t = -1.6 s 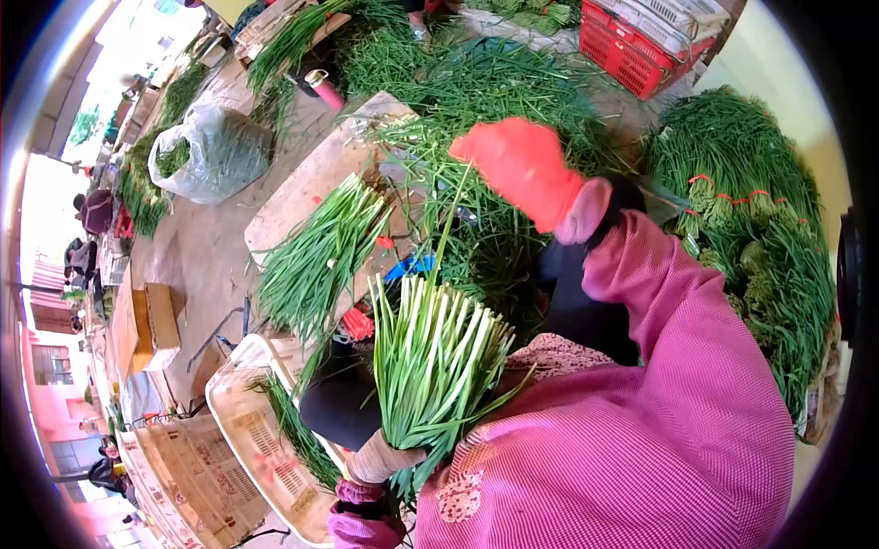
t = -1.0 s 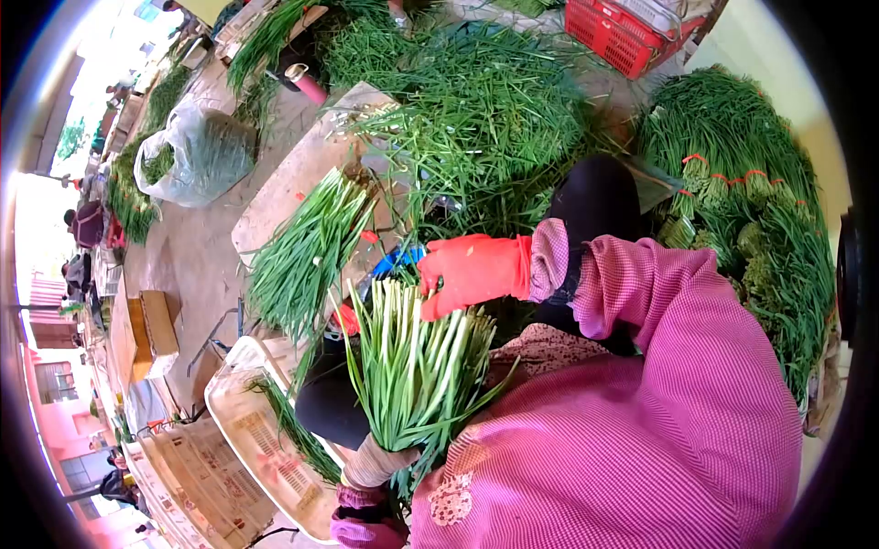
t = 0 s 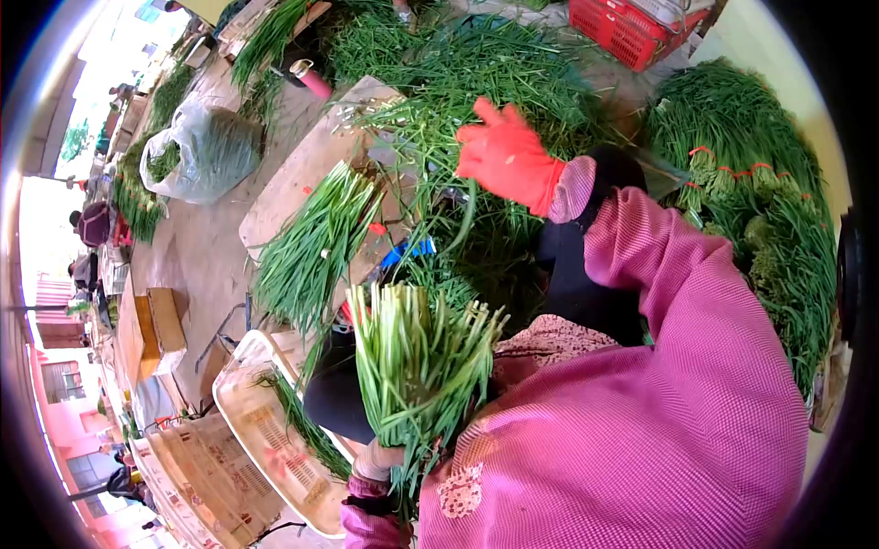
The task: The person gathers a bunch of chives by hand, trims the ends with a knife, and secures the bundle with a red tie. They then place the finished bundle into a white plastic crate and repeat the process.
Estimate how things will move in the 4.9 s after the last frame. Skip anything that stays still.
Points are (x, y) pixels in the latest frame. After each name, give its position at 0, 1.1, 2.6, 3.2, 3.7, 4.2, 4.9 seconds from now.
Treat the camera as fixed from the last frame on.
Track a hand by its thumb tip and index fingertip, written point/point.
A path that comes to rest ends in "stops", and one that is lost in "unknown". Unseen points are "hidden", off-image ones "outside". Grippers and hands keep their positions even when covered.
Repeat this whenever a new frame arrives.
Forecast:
bunch of green chives: (419, 371) (385, 372) (390, 374) (406, 379) (409, 380) (408, 378) (394, 366)
left hand: (424, 449)/(428, 416) (386, 427)/(391, 391) (413, 452)/(422, 419) (420, 451)/(428, 419) (382, 428)/(388, 391) (417, 461)/(426, 429) (395, 453)/(410, 422)
right hand: (458, 178)/(458, 165) (446, 189)/(461, 193) (408, 227)/(409, 240) (402, 318)/(391, 308) (417, 315)/(420, 301) (405, 322)/(410, 308) (433, 328)/(434, 316)

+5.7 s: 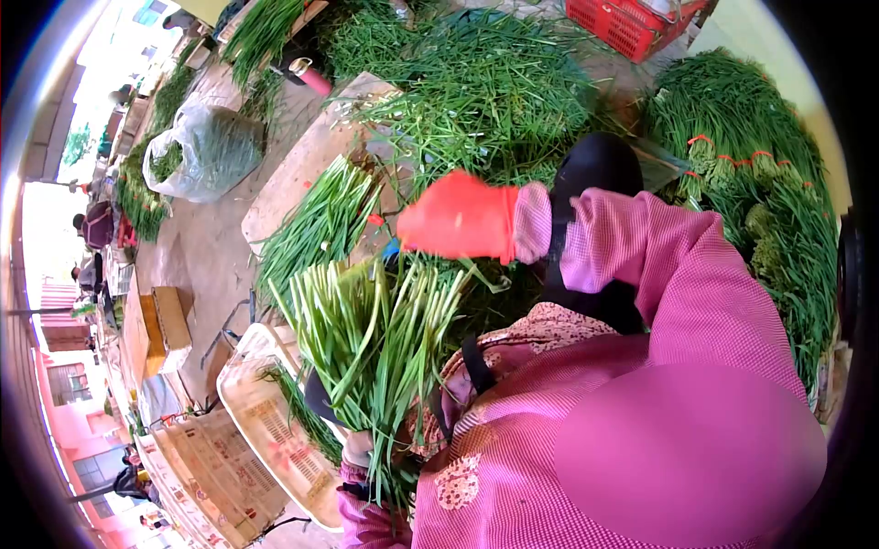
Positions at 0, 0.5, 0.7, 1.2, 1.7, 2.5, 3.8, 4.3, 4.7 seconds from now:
bunch of green chives: (378, 350) (346, 342) (349, 340) (342, 340) (335, 345) (330, 348) (424, 364) (427, 383) (441, 368)
left hand: (377, 432)/(397, 401) (354, 428)/(376, 397) (352, 433)/(376, 402) (347, 438)/(371, 407) (346, 439)/(370, 408) (340, 445)/(364, 415) (437, 432)/(406, 404) (414, 481)/(393, 442) (423, 408)/(433, 350)
right hand: (426, 240)/(429, 231) (414, 245)/(401, 248) (407, 237)/(404, 247) (427, 292)/(433, 295) (409, 277)/(405, 294) (435, 300)/(437, 302) (414, 278)/(387, 341) (397, 290)/(381, 353) (389, 287)/(380, 349)

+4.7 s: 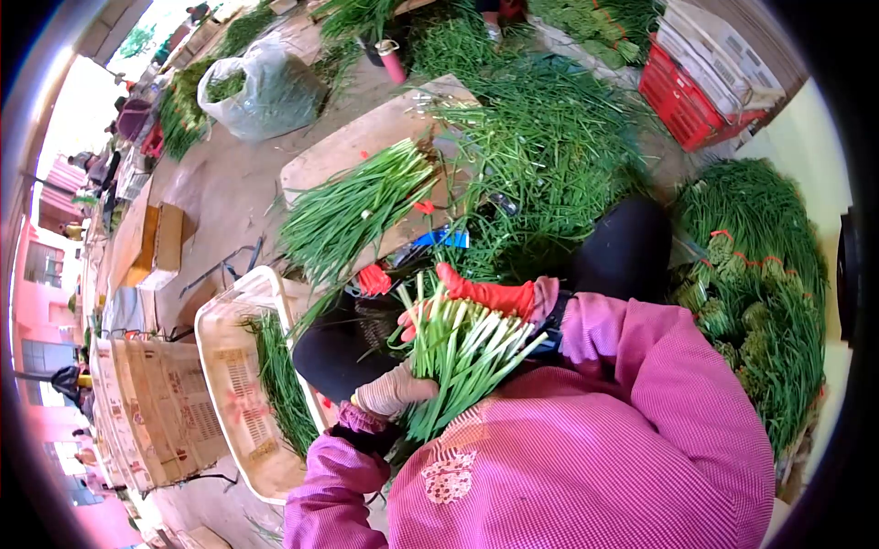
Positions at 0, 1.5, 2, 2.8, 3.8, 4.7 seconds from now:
bunch of green chives: (463, 354) (440, 359) (437, 361) (436, 362) (438, 362) (450, 351)
left hand: (437, 387)/(454, 339) (410, 354)/(433, 345) (419, 373)/(421, 339) (403, 363)/(430, 357) (402, 367)/(435, 355) (426, 369)/(436, 352)
right hand: (445, 261)/(407, 321) (443, 325)/(444, 286) (439, 337)/(429, 309) (438, 306)/(443, 291) (444, 330)/(451, 317) (427, 249)/(422, 244)

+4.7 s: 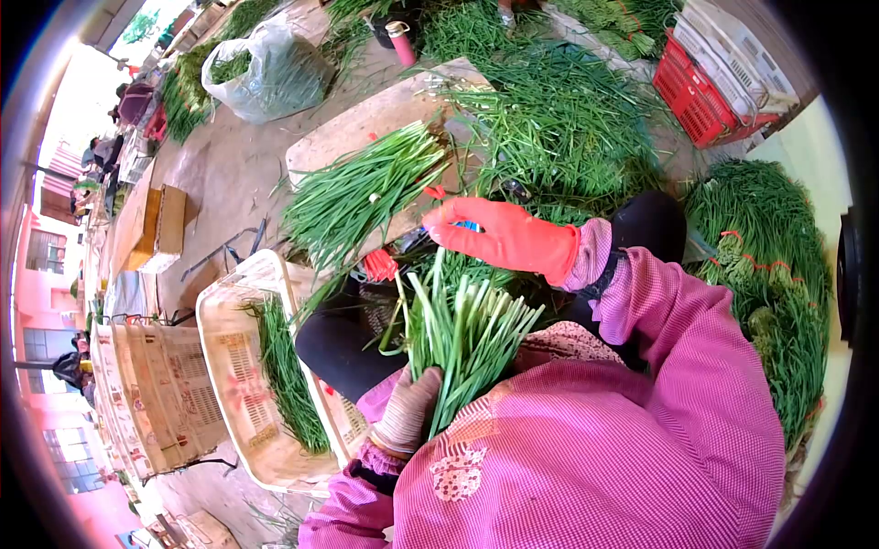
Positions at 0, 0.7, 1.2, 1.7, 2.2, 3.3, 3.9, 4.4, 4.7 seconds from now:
bunch of green chives: (460, 343) (464, 344) (467, 355) (462, 364) (473, 341) (476, 359) (457, 349) stops
left hand: (435, 362)/(445, 343) (454, 369)/(441, 348) (453, 367)/(439, 359) (436, 366)/(438, 354) (454, 370)/(442, 363) (447, 372)/(451, 336) (442, 370)/(450, 350) (428, 368)/(446, 361) (423, 365)/(445, 360)
right hand: (441, 237)/(435, 231) (461, 297)/(461, 285) (455, 294)/(438, 296) (447, 321)/(446, 335) (521, 178)/(524, 153) (437, 310)/(415, 301) (522, 184)/(514, 216) (518, 131)/(495, 147) (567, 101)/(599, 116)

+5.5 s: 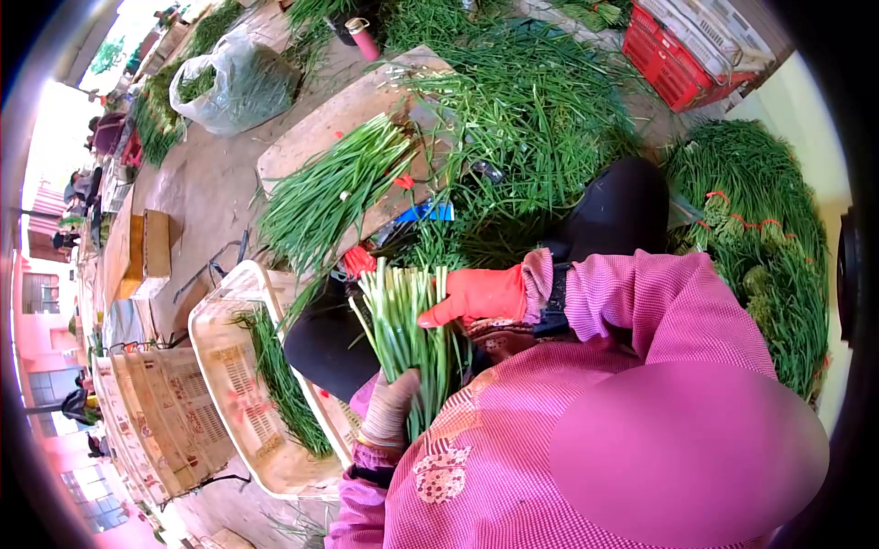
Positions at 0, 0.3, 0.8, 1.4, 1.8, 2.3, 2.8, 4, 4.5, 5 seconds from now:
bunch of green chives: (416, 334) (419, 337) (428, 344) (430, 350) (433, 332) (437, 348) (428, 332) (424, 340) (430, 333) (433, 330)
left hand: (417, 370)/(417, 341) (403, 366)/(427, 351) (412, 365)/(431, 350) (407, 368)/(436, 351) (410, 367)/(438, 355) (436, 370)/(428, 348) (403, 358)/(430, 346) (394, 360)/(420, 345) (435, 369)/(433, 349) (432, 369)/(430, 346)
right hand: (427, 320)/(453, 326) (448, 314)/(453, 316) (420, 310)/(418, 281) (406, 318)/(401, 282) (410, 194)/(418, 191) (402, 319)/(406, 323) (527, 98)/(534, 89) (401, 300)/(413, 290) (417, 281)/(413, 283) (427, 195)/(442, 174)

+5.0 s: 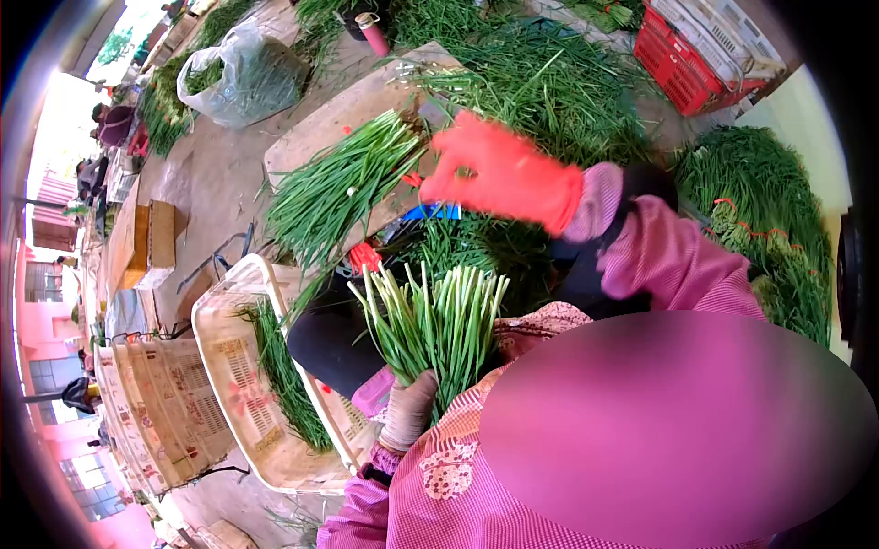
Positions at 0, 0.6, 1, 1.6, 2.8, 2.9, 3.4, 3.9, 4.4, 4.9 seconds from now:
left hand: (435, 369)/(434, 346) (425, 365)/(426, 352) (437, 364)/(434, 343) (411, 360)/(429, 348) (413, 364)/(422, 352) (413, 363)/(422, 353) (411, 363)/(423, 350) (414, 360)/(429, 349) (414, 362)/(427, 355) (455, 375)/(425, 335)
right hand: (436, 195)/(451, 173) (491, 106)/(487, 88) (437, 290)/(431, 263) (465, 295)/(442, 265) (444, 228)/(439, 220) (457, 166)/(450, 161) (429, 280)/(429, 277) (482, 142)/(487, 116) (456, 171)/(453, 163) (426, 273)/(423, 264)

